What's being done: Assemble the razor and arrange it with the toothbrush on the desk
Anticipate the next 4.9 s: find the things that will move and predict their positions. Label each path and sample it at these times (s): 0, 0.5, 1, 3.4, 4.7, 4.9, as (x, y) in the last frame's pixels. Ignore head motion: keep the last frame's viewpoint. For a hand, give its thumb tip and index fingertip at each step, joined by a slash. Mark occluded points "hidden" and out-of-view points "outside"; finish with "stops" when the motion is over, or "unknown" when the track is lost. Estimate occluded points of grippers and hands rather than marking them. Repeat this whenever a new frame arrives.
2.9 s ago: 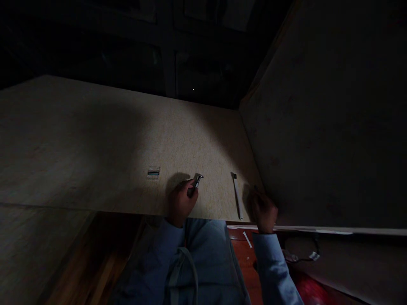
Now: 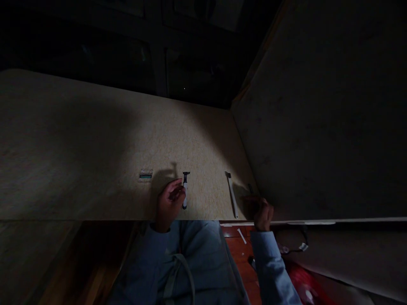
black and silver razor handle: (185, 186) (185, 188) (187, 188) (189, 182) (171, 185) (165, 187)
razor cartridge with blue strip: (146, 175) (146, 175) (146, 175) (137, 181) (182, 182) (183, 182)
left hand: (186, 190)/(182, 181) (188, 192)/(185, 179) (189, 190)/(186, 179) (183, 193)/(187, 192) (171, 187)/(172, 178) (172, 188)/(174, 179)
right hand: (262, 199)/(245, 200) (261, 197)/(247, 199) (254, 194)/(247, 200) (144, 178)/(139, 177) (182, 186)/(187, 181) (184, 186)/(186, 183)

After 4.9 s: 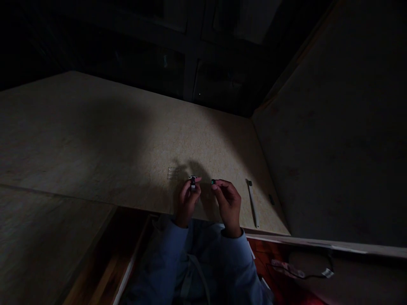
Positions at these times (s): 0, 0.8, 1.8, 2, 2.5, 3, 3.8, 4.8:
black and silver razor handle: (193, 185) (191, 188) (197, 191) (198, 191) (204, 185) (210, 186) (214, 189) (214, 201)
razor cartridge with blue strip: (213, 182) (212, 182) (214, 185) (214, 185) (218, 183) (221, 183) (222, 186) (221, 194)
left hand: (200, 186)/(200, 179) (205, 185)/(204, 183) (210, 190)/(211, 188) (211, 191)/(212, 188) (205, 187)/(209, 186) (210, 189)/(214, 184) (213, 195)/(217, 189) (211, 200)/(209, 209)
right hand: (214, 186)/(214, 183) (213, 188)/(213, 182) (212, 192)/(213, 182) (212, 193)/(213, 181) (216, 189)/(218, 180) (218, 190)/(221, 179) (224, 194)/(220, 181) (222, 203)/(219, 187)

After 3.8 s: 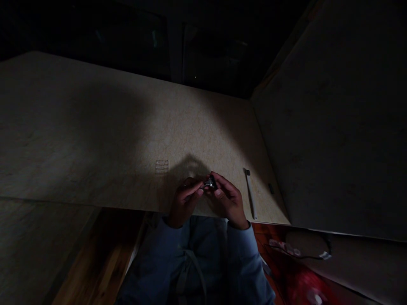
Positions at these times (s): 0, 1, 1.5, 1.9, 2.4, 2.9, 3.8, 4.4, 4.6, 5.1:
black and silver razor handle: (205, 184) (205, 198) (204, 198) (205, 200) stops
razor cartridge with blue strip: (213, 181) (211, 191) (211, 192) (211, 194) (210, 195) (211, 196) stops
left hand: (203, 191)/(209, 183) (201, 198)/(201, 206) (200, 201)/(202, 205) (201, 201)/(202, 206) (200, 202)/(202, 205) (200, 202)/(202, 204) (205, 203)/(204, 206) (205, 202)/(204, 207) (203, 201)/(200, 207) (205, 201)/(200, 209)
right hand: (216, 190)/(212, 174) (213, 201)/(209, 182) (214, 204)/(210, 184) (213, 206)/(210, 185) (211, 207)/(208, 186) (211, 208)/(208, 187) (211, 209)/(208, 189) (212, 208)/(208, 189) (213, 207)/(209, 189) (217, 206)/(209, 189)

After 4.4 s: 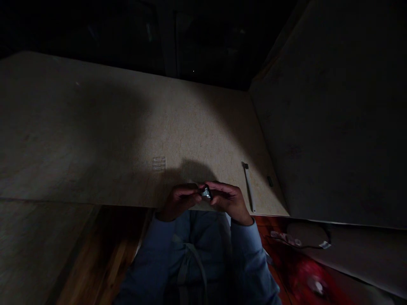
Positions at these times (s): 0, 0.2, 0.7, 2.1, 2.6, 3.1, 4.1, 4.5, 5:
black and silver razor handle: (205, 194) (202, 193) (205, 193) (225, 199) (236, 190) (236, 175) (235, 175) (235, 180) (235, 180)
razor cartridge with blue strip: (209, 191) (208, 191) (210, 191) (232, 194) (241, 180) (235, 163) stops
left hand: (202, 197)/(201, 202) (200, 196)/(198, 202) (201, 196)/(198, 204) (225, 201)/(220, 207) (245, 193)/(235, 187) (241, 175)/(240, 171) (240, 173)/(235, 169) (224, 175)/(221, 166) (162, 171)/(155, 155)
right hand: (208, 203)/(205, 184) (209, 202)/(205, 183) (213, 200)/(205, 184) (238, 205)/(230, 189) (266, 199)/(258, 190) (276, 203)/(267, 197) (266, 200)/(259, 195) (265, 201)/(258, 196) (262, 201)/(258, 197)

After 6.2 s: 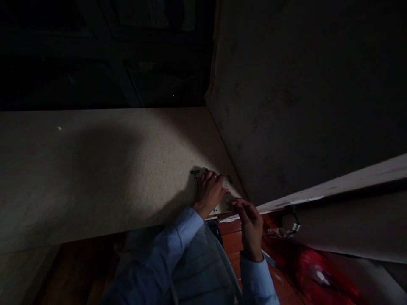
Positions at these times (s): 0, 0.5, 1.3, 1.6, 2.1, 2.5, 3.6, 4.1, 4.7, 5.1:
left hand: (228, 190)/(224, 181) (212, 185)/(210, 175) (134, 192)/(140, 190) (133, 192)/(139, 190) stops
right hand: (238, 203)/(236, 202) (230, 205)/(228, 204) (148, 198)/(146, 198) (148, 203)/(142, 203) (148, 205)/(142, 203) (152, 207)/(158, 191) (157, 205)/(153, 197) (157, 205)/(154, 197) (159, 206)/(154, 198) (158, 208)/(152, 204)

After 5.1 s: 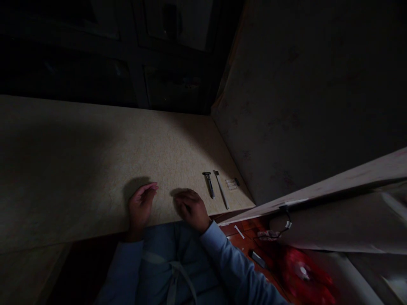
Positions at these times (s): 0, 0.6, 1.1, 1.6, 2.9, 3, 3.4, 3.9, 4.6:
right hand: (179, 203)/(172, 201) (240, 183)/(235, 180) (237, 181)/(236, 183) (238, 182)/(235, 182) (234, 182)/(231, 185) (234, 182)/(232, 186) (236, 183)/(232, 186) (231, 178)/(229, 182) (231, 181)/(229, 182)

